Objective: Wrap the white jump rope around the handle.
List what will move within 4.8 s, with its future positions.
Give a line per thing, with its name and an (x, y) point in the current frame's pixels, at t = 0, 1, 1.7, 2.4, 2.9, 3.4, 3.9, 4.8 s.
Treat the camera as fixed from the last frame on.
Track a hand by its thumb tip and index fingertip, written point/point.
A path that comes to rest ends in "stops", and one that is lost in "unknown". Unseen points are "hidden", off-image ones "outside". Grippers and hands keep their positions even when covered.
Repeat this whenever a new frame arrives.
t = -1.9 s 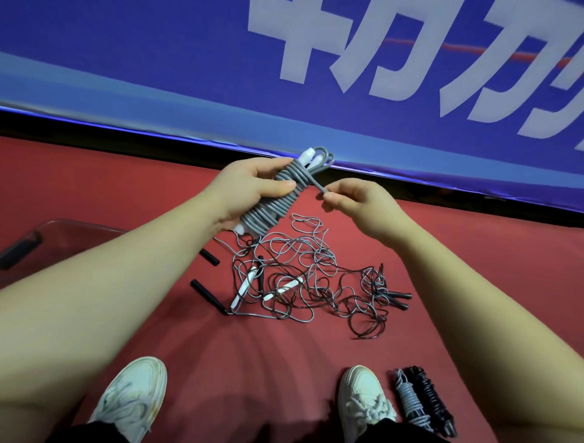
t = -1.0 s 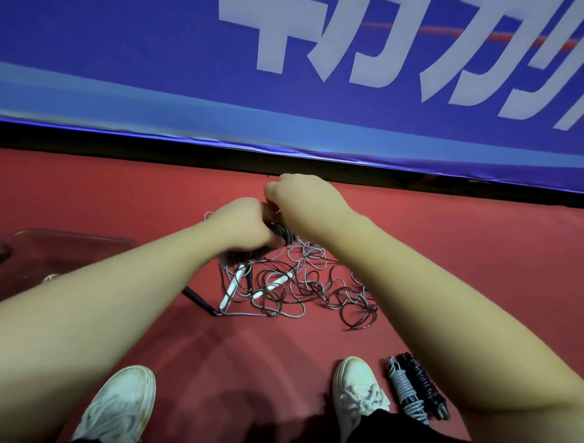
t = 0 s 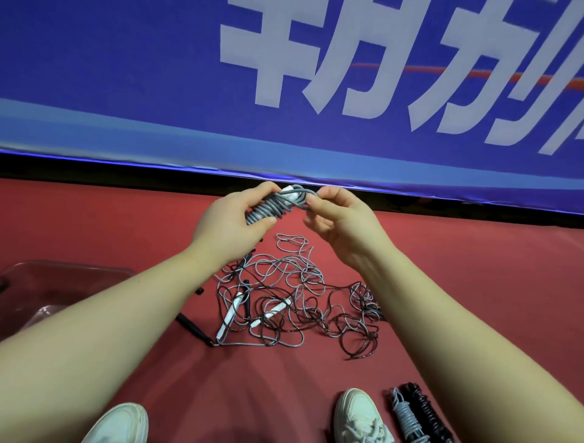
gray jump rope with white handles: (267, 210) (284, 260) (262, 266) (257, 255) (252, 268) (249, 271) (247, 274) (255, 238)
left hand: (276, 221)/(283, 190) (289, 245)/(302, 220) (280, 248)/(293, 221) (278, 234)/(293, 217) (275, 247)/(287, 224) (269, 252)/(281, 232) (269, 252)/(284, 241) (269, 215)/(276, 193)
right hand: (306, 199)/(314, 193) (318, 210)/(320, 211) (304, 227)/(305, 220) (314, 210)/(307, 204) (306, 235)/(296, 207) (296, 243)/(280, 217) (299, 230)/(290, 196) (296, 203)/(299, 216)

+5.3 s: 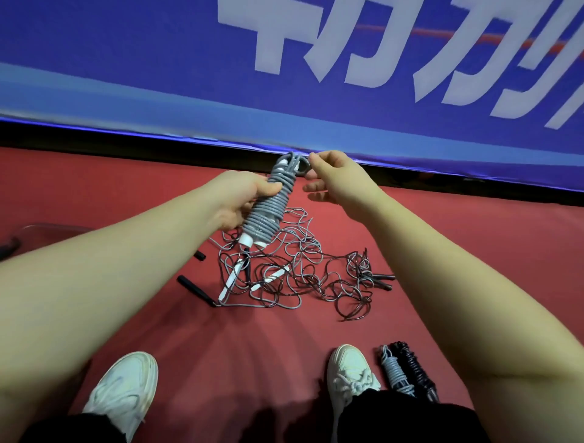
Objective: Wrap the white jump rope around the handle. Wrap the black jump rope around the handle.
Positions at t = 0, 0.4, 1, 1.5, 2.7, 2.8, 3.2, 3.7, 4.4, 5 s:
gray jump rope with white handles: (272, 201) (357, 229) (413, 327) (390, 364) (380, 356) stops
black jump rope: (292, 279) (292, 279) (292, 279) (292, 279) (317, 270) (322, 249) (280, 115) (312, 104) (297, 152) (267, 124)
left hand: (281, 191)/(285, 191) (343, 203)/(350, 200) (380, 319)/(381, 316) (376, 381)/(376, 383) (298, 284)/(299, 283) (297, 261)/(288, 249) (294, 141)/(280, 119) (334, 173)/(330, 152) (319, 88)/(319, 103) outside
right hand: (308, 152)/(308, 164) (339, 207)/(341, 192) (385, 333)/(389, 315) (379, 395)/(386, 378) (354, 245)/(352, 255) (348, 201)/(347, 214) outside outside (376, 188)/(359, 188) (287, 148)/(283, 168)

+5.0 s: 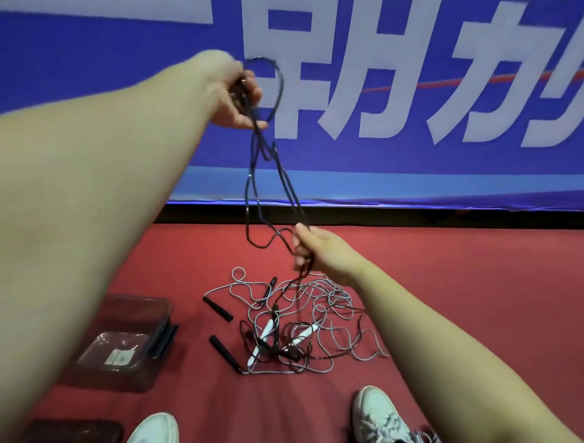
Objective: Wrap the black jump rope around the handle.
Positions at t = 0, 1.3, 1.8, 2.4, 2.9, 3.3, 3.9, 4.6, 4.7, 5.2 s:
black jump rope: (278, 196) (290, 251) (294, 298) (292, 324) (286, 292) (271, 296) (243, 313) (249, 287) (248, 286) (252, 280)
left hand: (237, 71)/(249, 72) (263, 275)/(264, 283) (272, 218)/(280, 217) (243, 220)/(254, 229) (281, 292)/(286, 289) (279, 286)/(279, 292) (250, 309)/(254, 314) (255, 280)/(256, 245) (255, 273)/(258, 247) (244, 255)/(248, 254)
right hand: (295, 221)/(292, 241) (349, 123)/(337, 128) (296, 272)/(281, 286) (269, 309)/(263, 317) (288, 252)/(280, 256) (284, 256)/(270, 266) (281, 286)/(268, 284) (257, 249)/(255, 267) (258, 247)/(253, 265) (257, 257)/(249, 277)

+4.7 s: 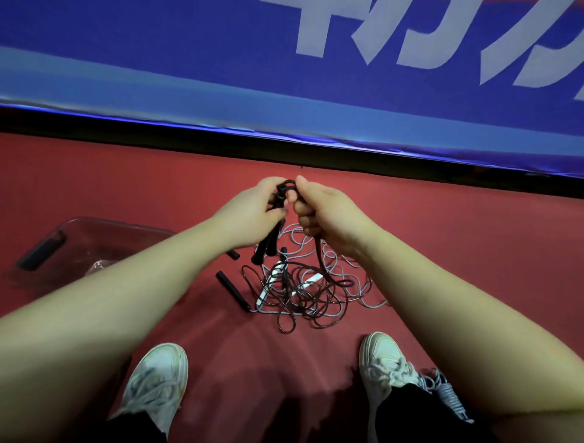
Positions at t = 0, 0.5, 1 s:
black jump rope: (278, 224) (282, 217) (274, 207)
left hand: (287, 209)/(289, 179) (273, 186)/(277, 186) (253, 184)/(261, 177)
right hand: (297, 176)/(291, 198) (293, 190)/(283, 213) (291, 205)/(286, 209)

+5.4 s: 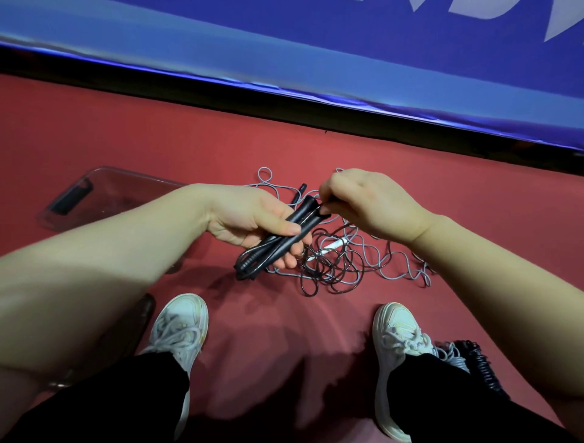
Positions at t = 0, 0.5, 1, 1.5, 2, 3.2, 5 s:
black jump rope: hidden hidden (241, 143) (277, 116) (282, 156) (285, 154) (285, 215)

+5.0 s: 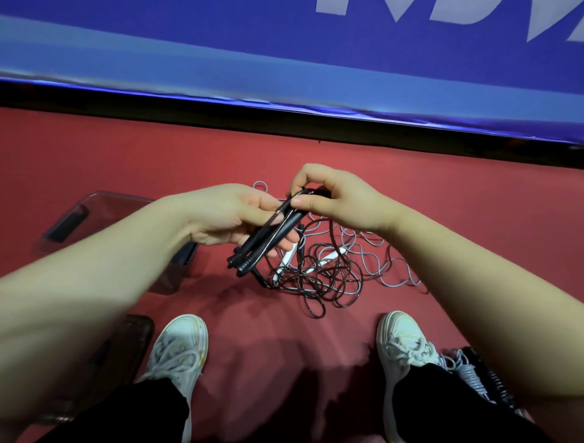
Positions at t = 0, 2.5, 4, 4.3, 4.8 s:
black jump rope: (274, 233) (257, 207) (311, 150) (293, 160) (273, 152)
right hand: (289, 201)/(294, 198) (300, 185)/(284, 181) (348, 181)/(320, 159) (333, 153)/(325, 158) (309, 163)/(301, 146)

